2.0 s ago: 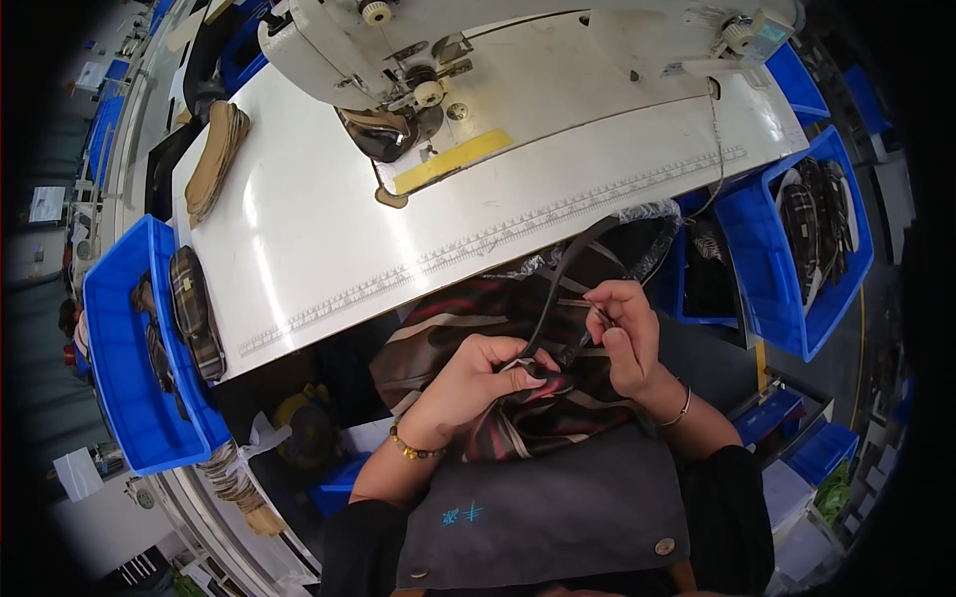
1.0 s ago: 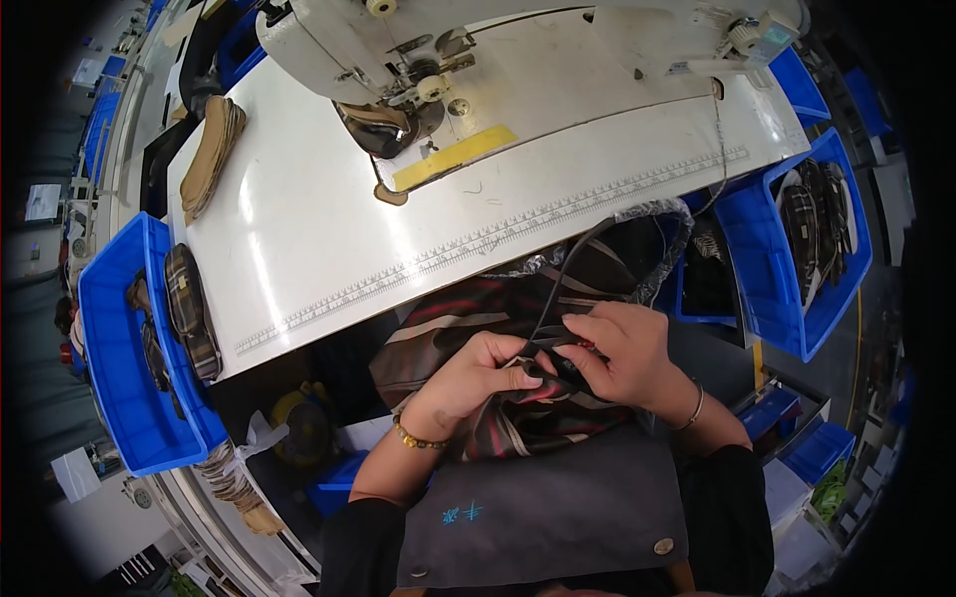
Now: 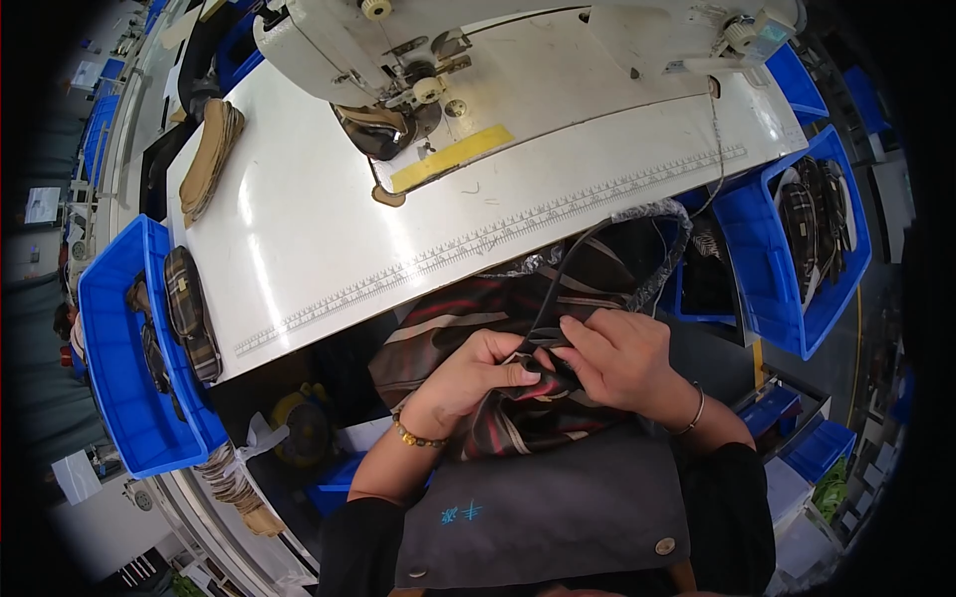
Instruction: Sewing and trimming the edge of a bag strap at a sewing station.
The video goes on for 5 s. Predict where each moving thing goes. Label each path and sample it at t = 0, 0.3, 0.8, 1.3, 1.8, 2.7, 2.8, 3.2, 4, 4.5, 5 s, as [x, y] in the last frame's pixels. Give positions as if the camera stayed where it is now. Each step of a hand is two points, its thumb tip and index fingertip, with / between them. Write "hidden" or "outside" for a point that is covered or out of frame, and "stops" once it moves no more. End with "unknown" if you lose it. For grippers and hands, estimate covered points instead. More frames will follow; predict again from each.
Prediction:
red-handled thread snips: [556, 339] [551, 335] [549, 343] [543, 352] [552, 349] [564, 336] [563, 335] [560, 329] [575, 318] [573, 332] [565, 324]
left hand: [537, 378]/[549, 364] [537, 377]/[549, 364] [533, 383]/[545, 374] [536, 389]/[548, 383] [537, 392]/[551, 386] [538, 367]/[555, 325] [537, 368]/[553, 328] [538, 369]/[555, 331] [547, 375]/[566, 332] stops
right hand: [563, 350]/[566, 324] [563, 352]/[565, 324] [547, 357]/[551, 332] [549, 359]/[551, 352] [557, 359]/[555, 342] [569, 350]/[573, 322] [566, 349]/[570, 320] [567, 345]/[573, 315] [573, 334]/[582, 306] [575, 347]/[583, 315] [564, 340]/[574, 310]

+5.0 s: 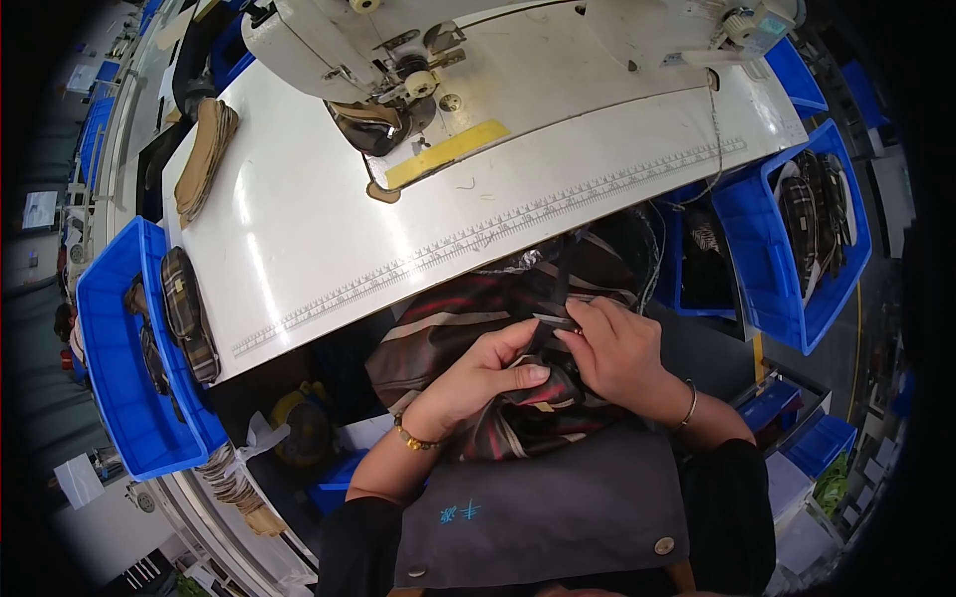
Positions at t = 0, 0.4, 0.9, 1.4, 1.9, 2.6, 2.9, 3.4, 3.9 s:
red-handled thread snips: [563, 319] [604, 324] [639, 289] [600, 322] [583, 337] [575, 329] [580, 329] [578, 340] [571, 337]
left hand: [547, 377]/[565, 333] [555, 375]/[572, 341] [560, 367]/[571, 347] [560, 356]/[567, 324] stops
right hand: [562, 335]/[572, 306] [575, 333]/[589, 320] [606, 296]/[590, 297] [596, 337]/[602, 295] [593, 351]/[588, 315] [588, 344]/[580, 308] [580, 340]/[578, 303] [587, 352]/[582, 317] [580, 349]/[574, 316]

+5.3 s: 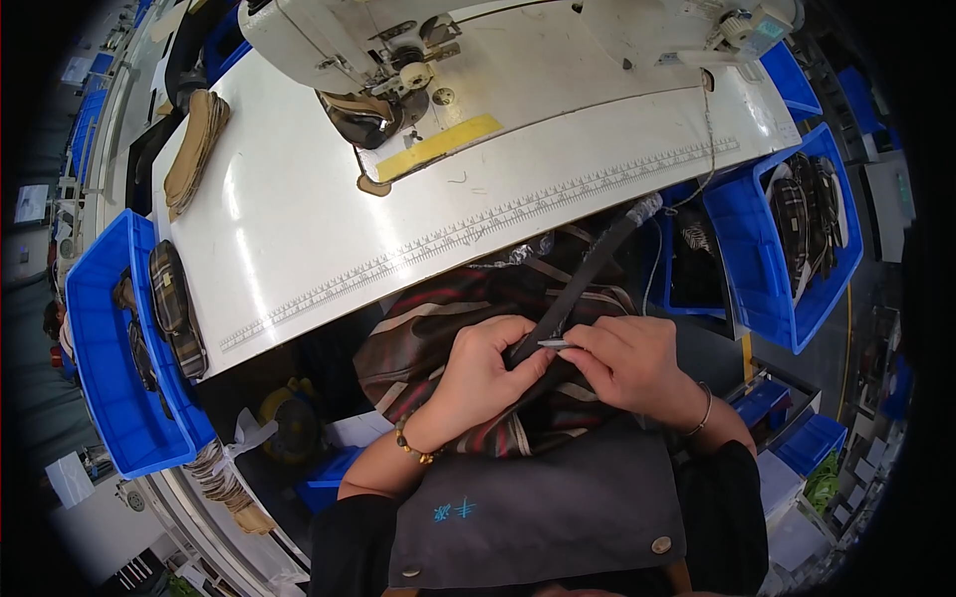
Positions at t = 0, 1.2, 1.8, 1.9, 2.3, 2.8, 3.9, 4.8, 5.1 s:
red-handled thread snips: [563, 343] [579, 350] [591, 349] [586, 342] [567, 339] [594, 315] hidden [577, 329] [574, 328]
left hand: [548, 354]/[542, 340] [550, 350]/[545, 333] [550, 350]/[547, 333] [550, 351]/[547, 334] [551, 352]/[547, 337] [555, 350]/[554, 322] stops
right hand: [571, 353]/[577, 335] [584, 337]/[570, 326] [577, 357]/[588, 335] [573, 354]/[589, 325] [572, 350]/[582, 330] [595, 326]/[608, 307] unknown

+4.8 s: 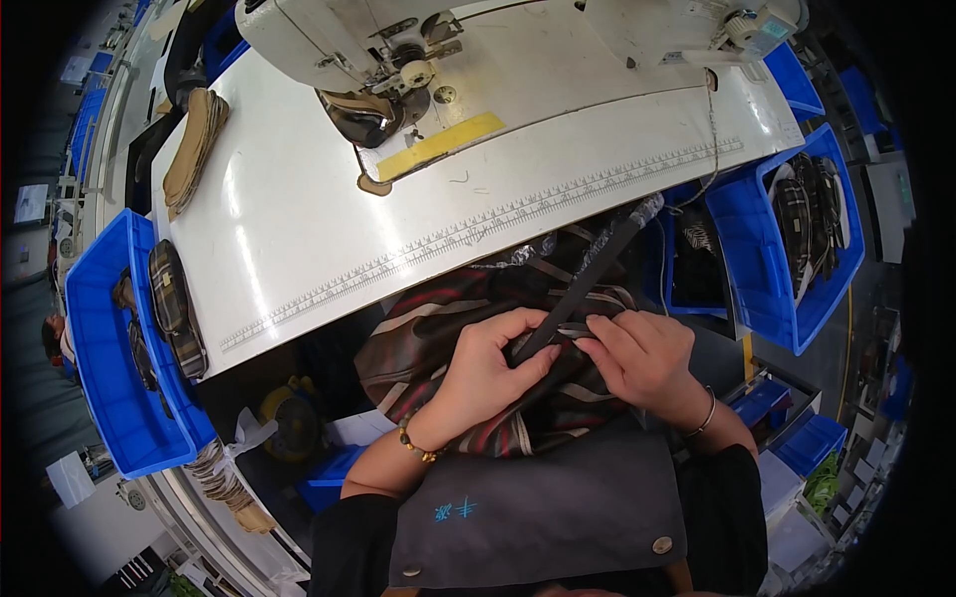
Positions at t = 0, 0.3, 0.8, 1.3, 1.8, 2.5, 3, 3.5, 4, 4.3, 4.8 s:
red-handled thread snips: [580, 330] [576, 329] [591, 326] [580, 322] [569, 340] [566, 345] [570, 348] [566, 344] [577, 352] [620, 332] [592, 344]
left hand: [554, 352]/[555, 325] [553, 352]/[555, 324] [537, 338]/[529, 309] [543, 350]/[547, 334] [544, 361]/[550, 343] [546, 362]/[553, 344] [547, 363]/[554, 344] [548, 364]/[554, 344] [550, 367]/[553, 344] [551, 364]/[550, 337] [549, 354]/[544, 320]
right hand: [585, 343]/[596, 322] [582, 340]/[592, 322] [581, 337]/[597, 312] [576, 332]/[585, 305] [581, 348]/[585, 327] [578, 352]/[583, 334] [581, 353]/[588, 338] [579, 351]/[584, 334] [582, 357]/[594, 341] [590, 337]/[595, 331] [561, 355]/[560, 345]

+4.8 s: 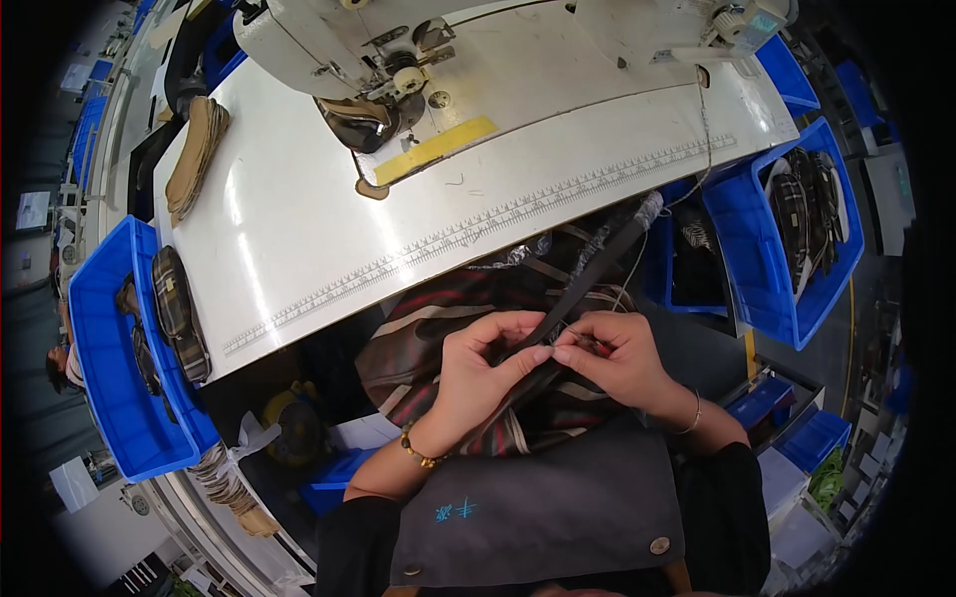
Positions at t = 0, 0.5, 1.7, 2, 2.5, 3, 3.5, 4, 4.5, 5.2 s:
red-handled thread snips: [589, 342] [590, 318] [542, 385] [555, 386] [554, 376] [597, 327] [583, 347] [575, 335] [598, 334] [585, 343]
left hand: [546, 352]/[541, 319] [549, 362]/[554, 337] stops
right hand: [558, 354]/[557, 343] [566, 330]/[569, 302] [573, 354]/[558, 332] [579, 353]/[565, 335] [578, 359]/[558, 332] [582, 339]/[582, 312] [576, 352]/[570, 334] [565, 341]/[564, 329] [568, 345]/[573, 342] [576, 357]/[583, 336]

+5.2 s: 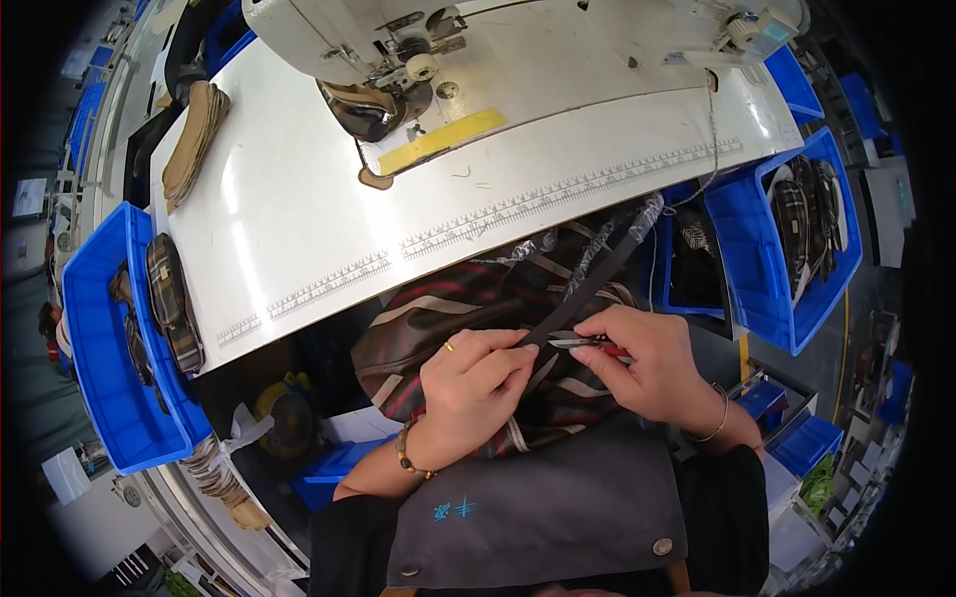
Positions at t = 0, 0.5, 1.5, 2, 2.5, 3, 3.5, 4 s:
red-handled thread snips: [589, 342] [567, 342] [578, 321] [571, 319] [563, 314] stops
left hand: [526, 353]/[526, 351] [527, 352]/[528, 355] [527, 334]/[545, 317] [518, 335]/[540, 315] stops
right hand: [579, 356]/[586, 335] [574, 356]/[580, 341] [585, 337]/[587, 308] [579, 334]/[581, 305] [571, 329]/[574, 302] stops

